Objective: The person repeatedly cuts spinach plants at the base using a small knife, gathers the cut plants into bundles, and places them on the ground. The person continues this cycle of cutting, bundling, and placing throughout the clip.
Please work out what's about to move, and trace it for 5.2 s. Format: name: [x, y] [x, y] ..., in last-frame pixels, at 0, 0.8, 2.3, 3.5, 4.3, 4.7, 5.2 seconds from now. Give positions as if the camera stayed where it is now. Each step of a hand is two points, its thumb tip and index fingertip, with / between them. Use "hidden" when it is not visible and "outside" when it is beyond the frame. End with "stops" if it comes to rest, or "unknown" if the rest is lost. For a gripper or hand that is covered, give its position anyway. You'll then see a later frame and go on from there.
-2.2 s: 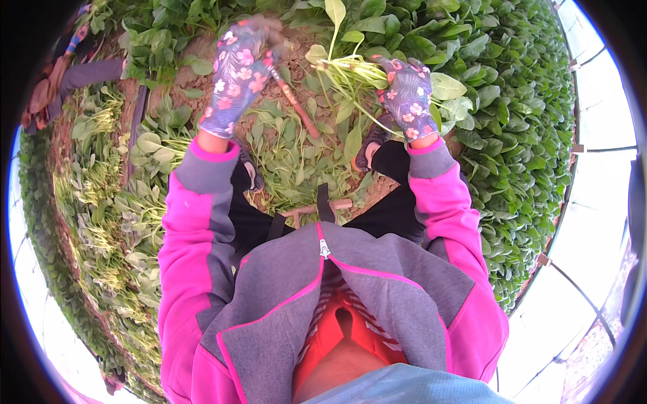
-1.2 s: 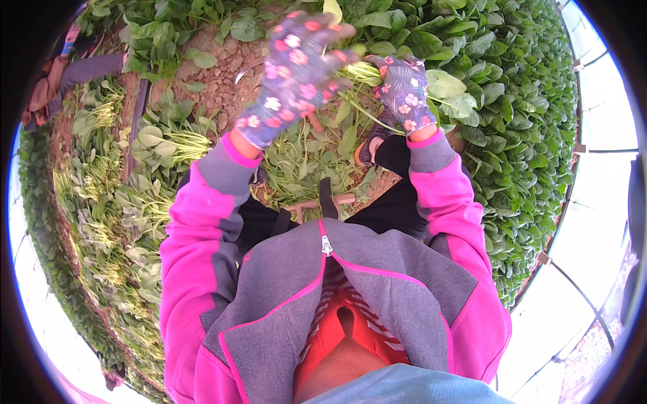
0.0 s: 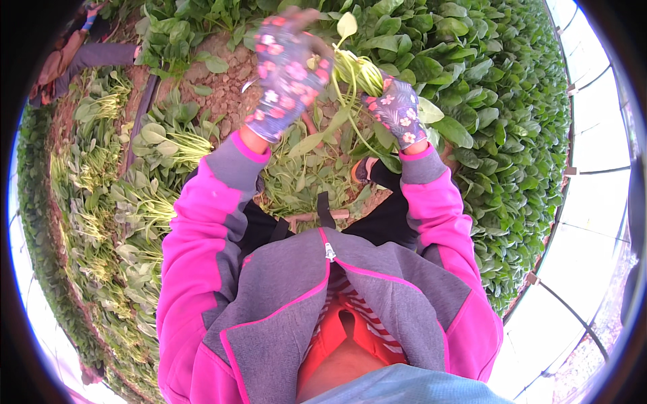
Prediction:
bunch of spinach: [372, 83] [370, 90] [392, 81] [395, 79] [338, 81] [336, 83] [330, 89]
left hand: [327, 57]/[322, 55] [329, 42]/[341, 23] [312, 68]/[315, 29] [314, 69]/[316, 51] [343, 48]/[341, 25] [352, 63]/[346, 22] [341, 72]/[331, 17]
right hand: [364, 97]/[367, 74] [362, 98]/[357, 73] [380, 80]/[381, 68] [388, 87]/[384, 65] [353, 69]/[354, 55] [347, 66]/[350, 49] [353, 57]/[348, 53]

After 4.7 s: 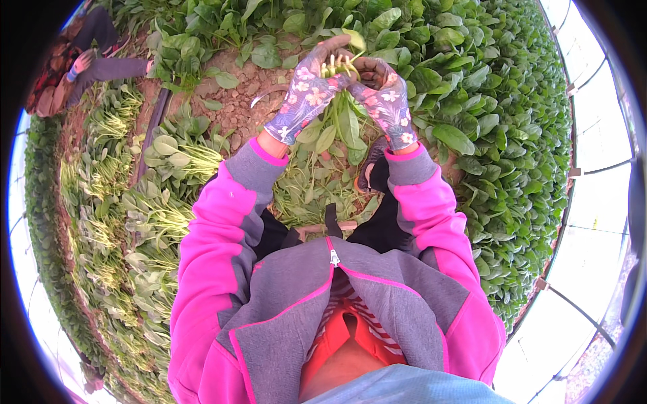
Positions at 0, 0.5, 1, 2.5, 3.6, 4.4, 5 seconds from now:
bunch of spinach: [340, 96] [334, 101] [300, 98] [189, 160] [203, 152] stops
small sickle knife with wooden handle: [303, 118] [303, 118] [303, 118] [319, 114] [295, 103] [264, 97] [242, 89]
bunch of spinach: hidden hidden hidden hidden [181, 59] [171, 63] [165, 72]
left hand: [354, 77]/[347, 39] [344, 86]/[333, 34] [303, 63]/[293, 22] [210, 165]/[219, 156] [230, 73]/[232, 68] [203, 71]/[201, 71] [193, 76]/[195, 72]
right hand: [350, 80]/[352, 64] [355, 71]/[350, 68] [345, 103]/[363, 65] [335, 138]/[338, 136] [286, 134]/[290, 134] [254, 122]/[259, 123] [243, 105]/[239, 110]

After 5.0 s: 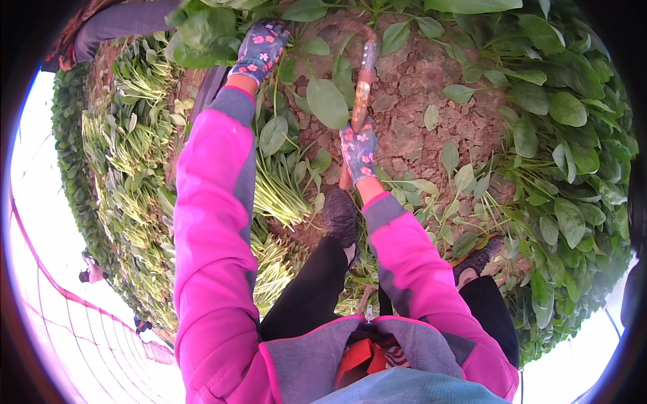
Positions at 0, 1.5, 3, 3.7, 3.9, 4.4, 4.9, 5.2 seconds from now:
small sickle knife with wooden handle: [363, 89] [343, 82] hidden [460, 338] stops
bunch of spinach: [222, 35] [205, 73] hidden [524, 379] outside [500, 399] outside [512, 376]
left hand: [279, 37]/[284, 29] [264, 59]/[264, 46] [521, 375]/[561, 356] [524, 378]/[548, 350] [522, 372]/[537, 349] [500, 364]/[533, 360] [507, 348]/[524, 350] [509, 367]/[519, 362]
right hand: [358, 120]/[351, 125] [344, 111]/[332, 117] [537, 352]/[547, 311] [519, 323]/[546, 286] [520, 356]/[536, 305] [510, 348]/[522, 310] [517, 358]/[523, 328] [513, 322]/[524, 295]

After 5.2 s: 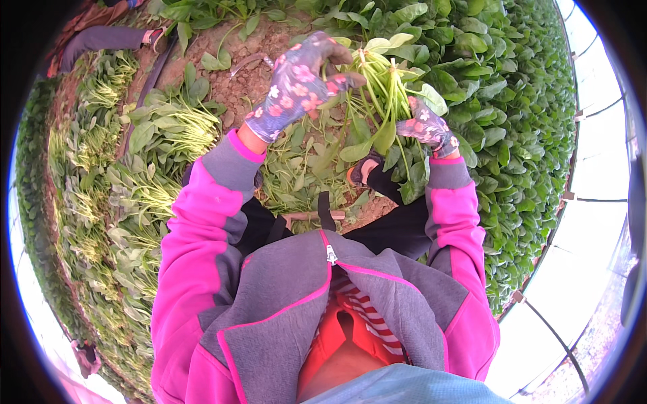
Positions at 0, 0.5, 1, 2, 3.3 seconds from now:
bunch of spinach: [387, 101] [383, 99] [378, 98] [392, 90] [383, 85]
left hand: [346, 71]/[342, 57] [327, 59]/[330, 48] [326, 65]/[328, 55] [285, 51]/[284, 39] [321, 62]/[322, 14]
right hand: [391, 120]/[385, 100] [387, 120]/[380, 105] [384, 119]/[380, 97] [389, 114]/[393, 82] [390, 112]/[385, 82]

